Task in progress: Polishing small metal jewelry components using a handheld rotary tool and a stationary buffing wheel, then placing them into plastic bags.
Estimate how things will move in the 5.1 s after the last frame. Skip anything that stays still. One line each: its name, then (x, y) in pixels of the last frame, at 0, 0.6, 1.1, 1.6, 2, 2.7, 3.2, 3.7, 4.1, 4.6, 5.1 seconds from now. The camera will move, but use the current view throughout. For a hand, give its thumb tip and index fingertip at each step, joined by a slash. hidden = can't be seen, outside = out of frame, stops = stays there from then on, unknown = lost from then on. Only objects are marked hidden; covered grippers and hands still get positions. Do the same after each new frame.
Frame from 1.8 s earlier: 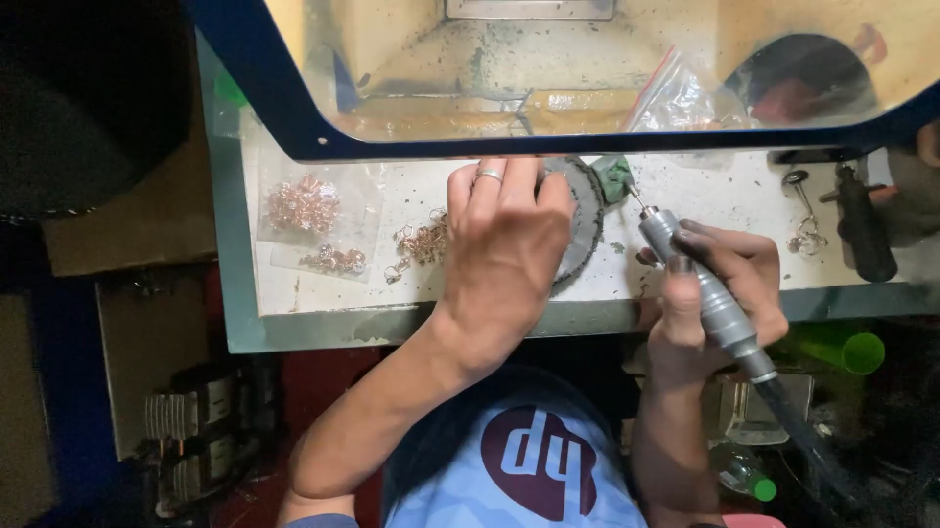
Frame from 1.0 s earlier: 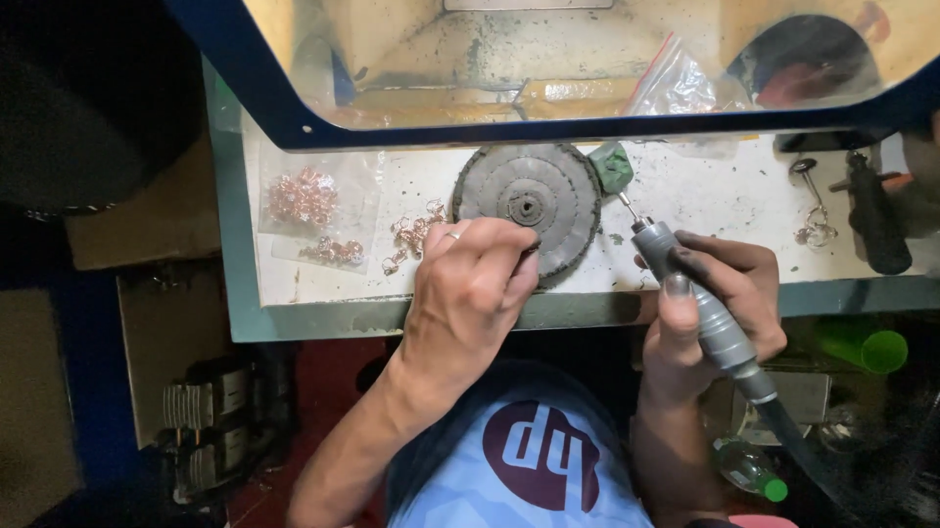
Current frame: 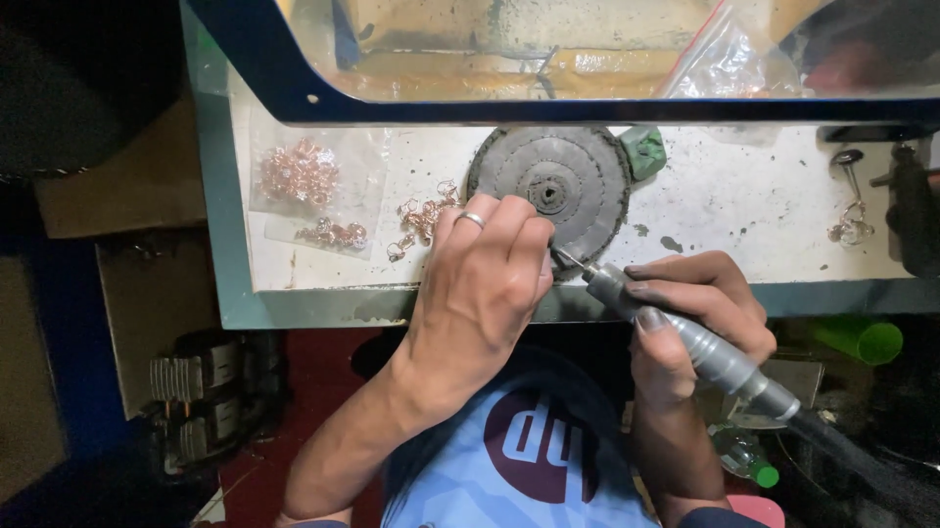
gray rotary tool handpiece: (693, 342) (675, 345) (662, 356) (661, 358) (659, 357) (663, 357) (682, 362) (674, 362) (675, 364) (675, 359) (684, 366)
small metal jewelry piece: (552, 248) (544, 250) (536, 247) (535, 247) (536, 247) (537, 246) (537, 248) (539, 254) (540, 254) (539, 255) (514, 233)
left hand: (527, 238)/(534, 247) (513, 242)/(521, 272) (511, 248)/(525, 258) (510, 243)/(523, 264) (512, 245)/(523, 259) (516, 241)/(524, 256) (510, 244)/(529, 252) (517, 244)/(527, 256) (516, 248)/(531, 255) (516, 251)/(530, 250) (508, 232)/(505, 232)
right hand: (646, 315)/(635, 288) (630, 313)/(620, 293) (616, 347)/(608, 304) (619, 341)/(609, 304) (618, 338)/(610, 306) (620, 342)/(615, 304) (653, 332)/(648, 313) (646, 345)/(643, 319) (654, 356)/(642, 322) (655, 354)/(639, 319) (663, 371)/(650, 321)

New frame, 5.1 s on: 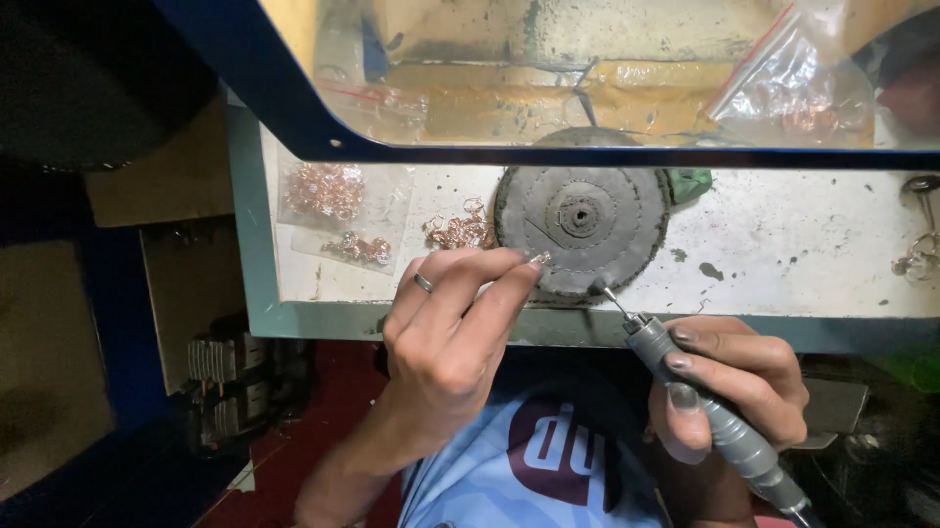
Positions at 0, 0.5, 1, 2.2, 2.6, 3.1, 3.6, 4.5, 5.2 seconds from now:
gray rotary tool handpiece: (717, 417) (706, 407) (654, 401) (619, 376) (604, 346) (600, 353) (597, 358) (612, 374) (620, 360)
small metal jewelry piece: (539, 260) (544, 236) stops
black-handled chuck key: outside outside outside outside (804, 382) (739, 369) (729, 370) (706, 365) (712, 375)
polishing bit with small cylindrical head: (609, 296) (621, 273) (566, 288) (535, 293) (548, 275) (573, 275) (578, 280) (606, 307) (609, 291)
left hand: (531, 267)/(528, 268) (569, 356)/(562, 343) (628, 394)/(644, 356) (574, 373)/(600, 325) (560, 340)/(601, 299) (560, 328)/(607, 307) (565, 328)/(616, 316) (582, 347)/(633, 351) (584, 330)/(645, 340)
right hand: (693, 423)/(681, 360) (682, 404)/(682, 355) (610, 399)/(696, 310) outside (807, 433)/(798, 374) (707, 397)/(692, 363) (694, 402)/(684, 375) (696, 413)/(712, 369) (684, 424)/(686, 403)

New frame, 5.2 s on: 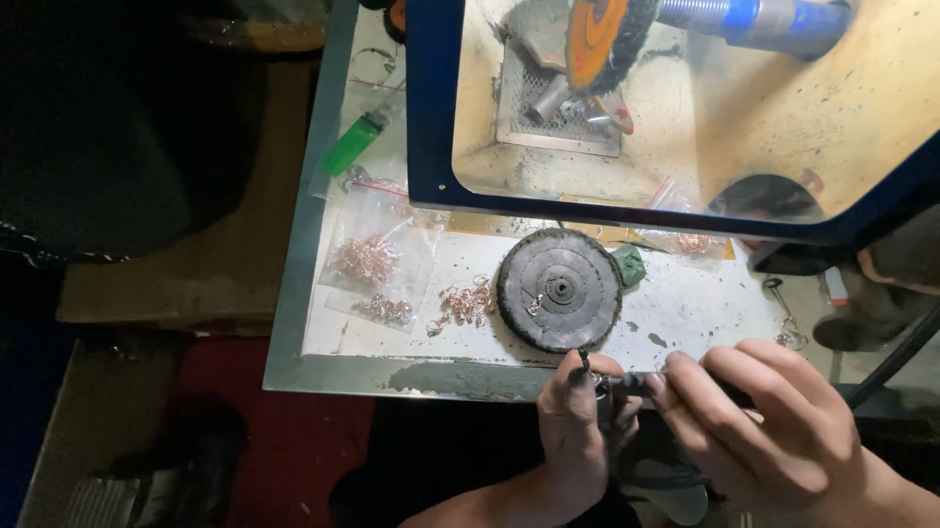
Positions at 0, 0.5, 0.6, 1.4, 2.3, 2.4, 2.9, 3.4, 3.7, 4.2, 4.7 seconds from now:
gray rotary tool handpiece: (604, 402) (641, 445) (647, 444) (579, 439) (585, 440) (586, 441) (594, 437) (604, 441) (601, 442) (614, 445) (601, 429)
black-handled chuck key: (676, 389) (693, 426) (722, 407) (800, 300) (699, 296) (684, 301) (842, 400) (805, 323) (909, 347) (749, 350) (722, 408)
polishing bit with small cylindrical head: (585, 361) (621, 389) (658, 352) (687, 288) (708, 321) (710, 326) (727, 352) (723, 316) (721, 299) stops
polishing bit with disc head: (775, 289) (775, 289) (775, 289) (775, 289) (775, 289) (775, 289) (775, 289) (775, 289) (775, 289) (718, 324) hidden
left hand: (574, 371)/(620, 388) (612, 413)/(644, 426) (624, 421)/(665, 440) (554, 419)/(594, 429) (558, 428)/(596, 432) (560, 430)/(599, 431) (578, 421)/(617, 429) (591, 431)/(625, 436) (585, 433)/(619, 437) (600, 435)/(632, 443) (580, 421)/(619, 432)
right hand: (664, 404)/(662, 387) (636, 397)/(632, 398) (667, 363)/(665, 348) (783, 305)/(810, 279) (685, 307)/(688, 254) (721, 304)/(679, 265) (759, 352)/(777, 351) (773, 310)/(775, 280) (864, 313)/(899, 302) (744, 352)/(741, 306) (649, 410)/(659, 390)

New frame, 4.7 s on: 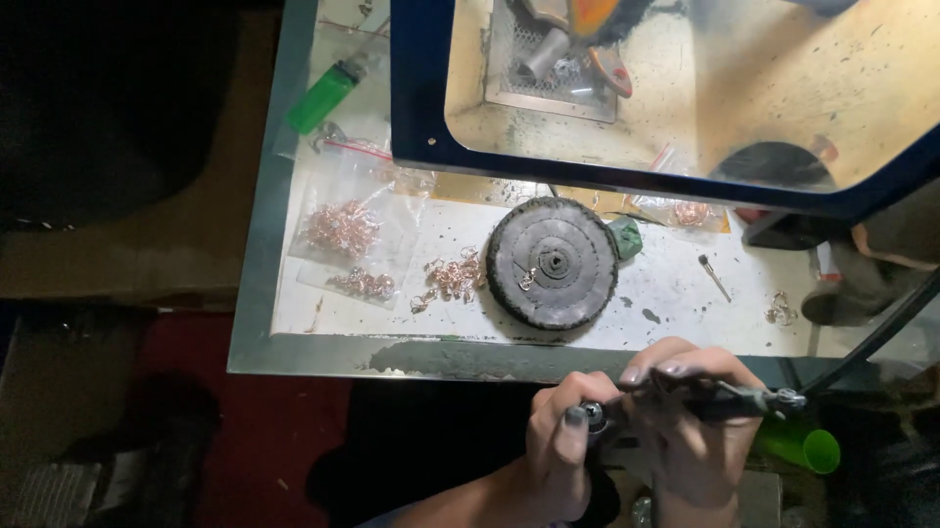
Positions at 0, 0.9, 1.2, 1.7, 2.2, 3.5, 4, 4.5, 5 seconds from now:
gray rotary tool handpiece: (599, 421) (586, 426) (586, 425) (565, 427) (546, 438) (598, 459) (609, 442) (664, 386) (672, 310)
black-handled chuck key: (731, 400) (697, 420) (684, 414) (654, 409) (612, 422) (649, 464) (704, 293) (719, 278) (719, 278)
polishing bit with disc head: hidden hidden hidden (550, 395) (524, 392) (596, 423) (597, 422) (656, 307) (634, 235)
left hand: (579, 414)/(616, 422) (562, 410)/(602, 417) (571, 395)/(601, 410) (546, 401)/(596, 406) (525, 398)/(595, 372) (585, 417)/(652, 397) (603, 429)/(648, 408) (603, 358)/(613, 299) (553, 282)/(547, 291)
right hand: (653, 402)/(663, 380) (616, 400)/(614, 391) (613, 398)/(605, 385) (593, 422)/(639, 332) (644, 440)/(611, 416) (688, 467)/(656, 432) (696, 312)/(713, 282) (665, 386)/(682, 352) (661, 317)/(679, 272)

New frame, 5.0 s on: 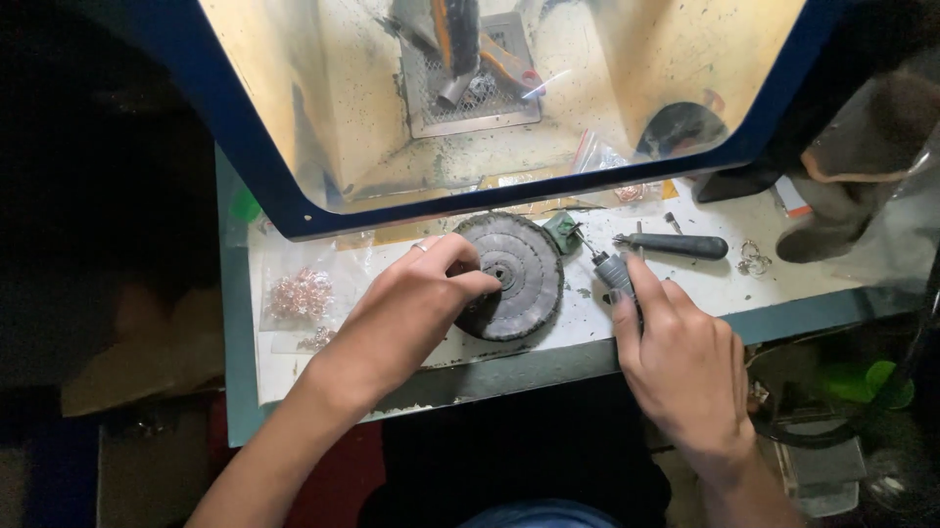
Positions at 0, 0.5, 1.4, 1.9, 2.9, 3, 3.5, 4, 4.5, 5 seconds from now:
gray rotary tool handpiece: (629, 293) (634, 294) (570, 339) (566, 347) (556, 346) (553, 345) (553, 343) (556, 341) (623, 349) (651, 371)
polishing bit with disc head: (573, 230) (585, 230) (498, 309) (496, 314) (491, 312) (490, 311) (488, 310) (487, 316) (559, 305) (607, 335)
left hand: (484, 302)/(484, 311) (499, 297)/(465, 296) (475, 301)/(479, 292) (468, 294)/(461, 301) (466, 300)/(466, 299) (468, 300)/(469, 297) (469, 298)/(473, 296) (472, 297)/(474, 295) (432, 312)/(442, 299) (346, 353)/(350, 330)
right hand: (617, 304)/(629, 254) (626, 294)/(631, 256) (550, 352)/(538, 294) (543, 359)/(536, 297) (539, 351)/(531, 296) (539, 350)/(531, 295) (537, 349)/(530, 295) (542, 355)/(525, 294) (614, 354)/(595, 301) (647, 383)/(632, 330)

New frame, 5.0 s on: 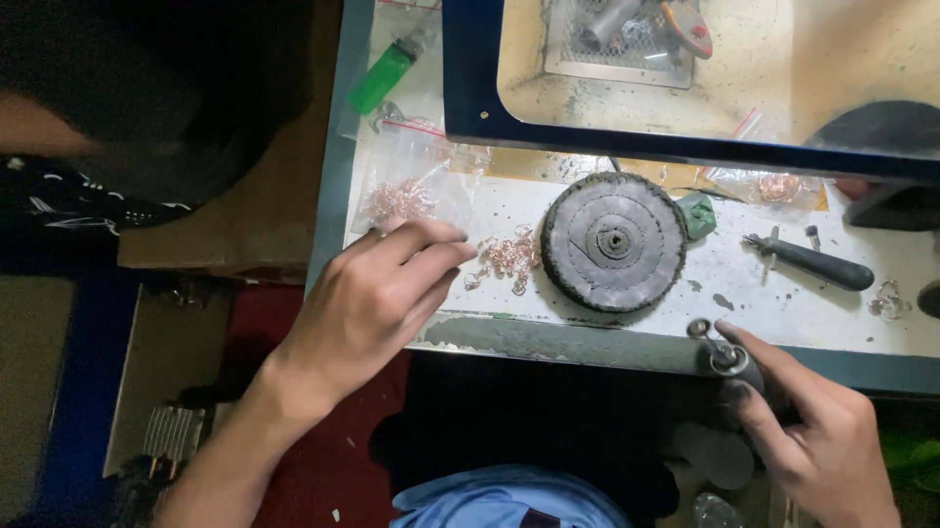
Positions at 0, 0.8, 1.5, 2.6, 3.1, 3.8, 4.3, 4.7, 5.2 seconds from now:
small clear plastic bag: hidden hidden hidden hidden hidden (647, 339) (576, 363) (566, 406) (537, 438)
left hand: (450, 271)/(467, 248) (464, 307)/(482, 285) (416, 318)/(427, 297) (385, 345)/(395, 327) (384, 346)/(393, 333) (592, 416)/(605, 321) (569, 365)/(567, 327) (552, 450)/(570, 414) (539, 406)/(549, 383)
right hand: (735, 390)/(730, 332) (714, 400)/(728, 377) (881, 452)/(901, 438) unknown

